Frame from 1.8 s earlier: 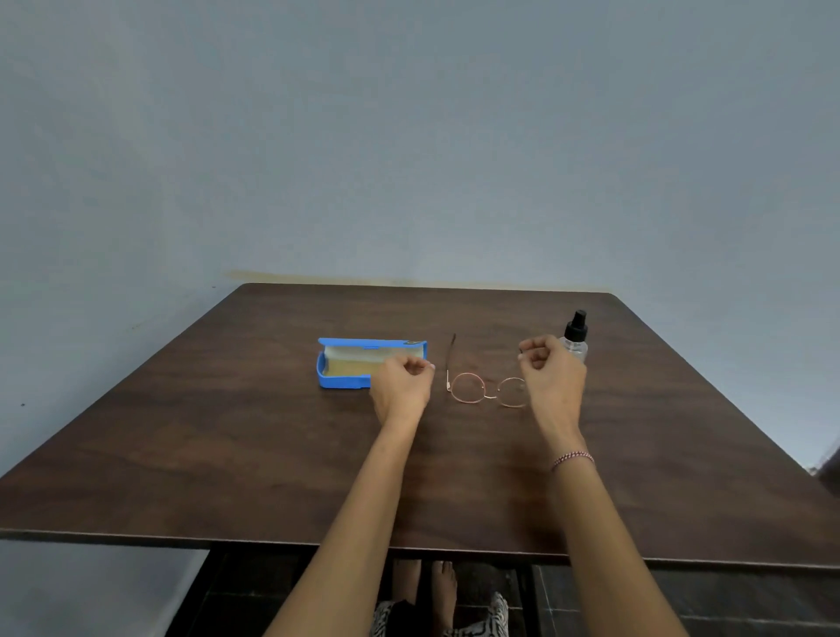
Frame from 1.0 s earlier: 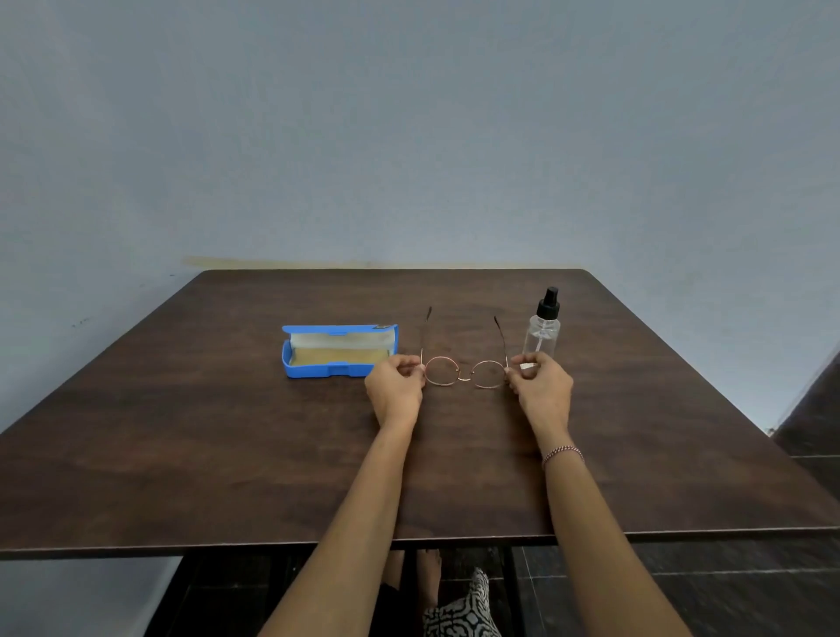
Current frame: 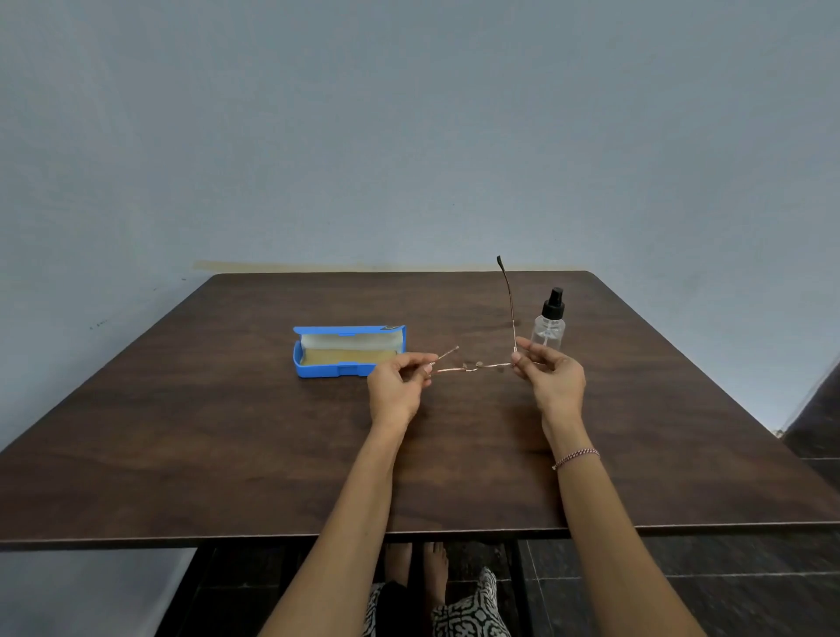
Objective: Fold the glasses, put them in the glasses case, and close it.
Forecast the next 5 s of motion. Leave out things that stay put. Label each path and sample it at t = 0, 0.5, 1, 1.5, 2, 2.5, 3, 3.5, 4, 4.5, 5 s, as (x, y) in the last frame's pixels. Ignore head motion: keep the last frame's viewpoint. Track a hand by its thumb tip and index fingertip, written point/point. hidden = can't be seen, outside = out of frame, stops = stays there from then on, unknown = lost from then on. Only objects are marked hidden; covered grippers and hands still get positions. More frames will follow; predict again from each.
thin metal-framed eyeglasses: (472, 366) (470, 361) (470, 359) (446, 354) (379, 349) (346, 353) (350, 348) (353, 349) (355, 352) (380, 353) (380, 354)
blue plastic glasses case: (349, 352) (349, 352) (349, 352) (349, 352) (349, 352) (349, 352) (350, 353) (350, 354) (357, 354) (382, 355) (382, 355)
left hand: (426, 367)/(433, 356) (426, 361)/(420, 352) (423, 359)/(416, 350) (400, 360)/(394, 348) (331, 348)/(329, 342) (297, 355)/(302, 355) (303, 341)/(301, 341) (305, 354)/(303, 349) (307, 356)/(309, 352) (335, 358)/(337, 353) (336, 354)/(338, 344)
right hand: (512, 357)/(517, 342) (512, 354)/(511, 340) (514, 359)/(518, 349) (492, 347)/(494, 351) (419, 351)/(424, 341) (394, 349)/(389, 339) (397, 349)/(390, 342) (400, 342)/(385, 335) (403, 349)/(387, 343) (427, 352)/(417, 344) (429, 350)/(419, 343)

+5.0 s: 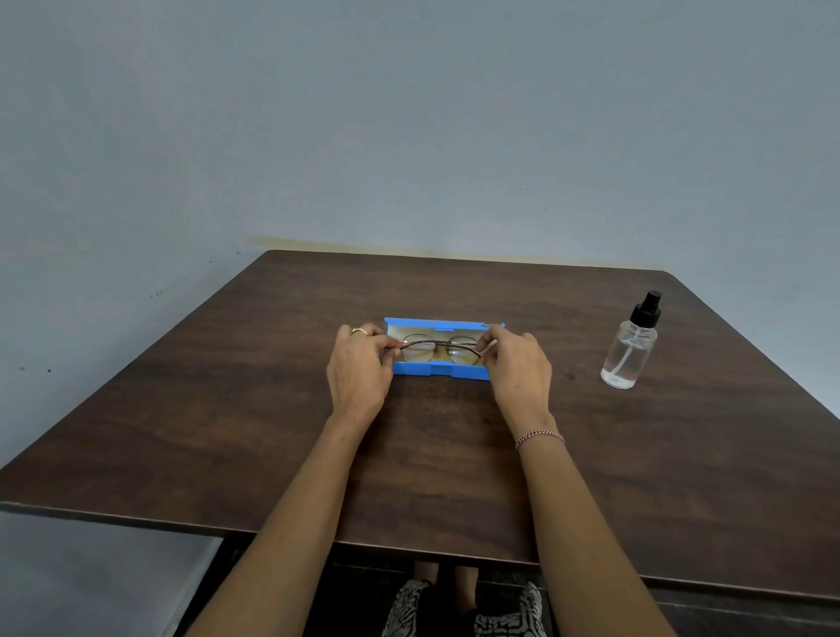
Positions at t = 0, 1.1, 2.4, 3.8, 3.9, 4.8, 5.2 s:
left hand: (393, 345)/(395, 335) (389, 346)/(392, 336) (392, 328)/(388, 318) (396, 345)/(406, 315) (394, 346)/(406, 314) (408, 353)/(404, 325) (410, 354)/(401, 323)
right hand: (493, 349)/(483, 340) (488, 355)/(481, 350) (506, 324)/(503, 323) (480, 355)/(481, 323) (481, 356)/(480, 323) (478, 362)/(481, 331) (489, 356)/(512, 324)

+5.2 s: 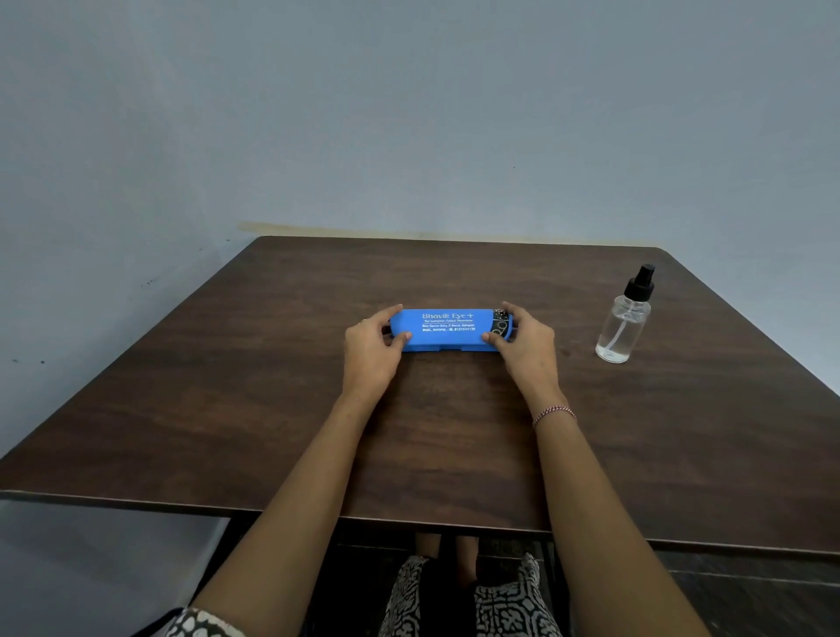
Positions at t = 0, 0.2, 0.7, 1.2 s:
left hand: (407, 333)/(397, 303) (405, 331)/(397, 306) (461, 308)/(457, 287) (606, 338)/(609, 327)
right hand: (485, 334)/(507, 301) (494, 330)/(516, 300) (599, 283)/(592, 300) (632, 341)/(640, 329)

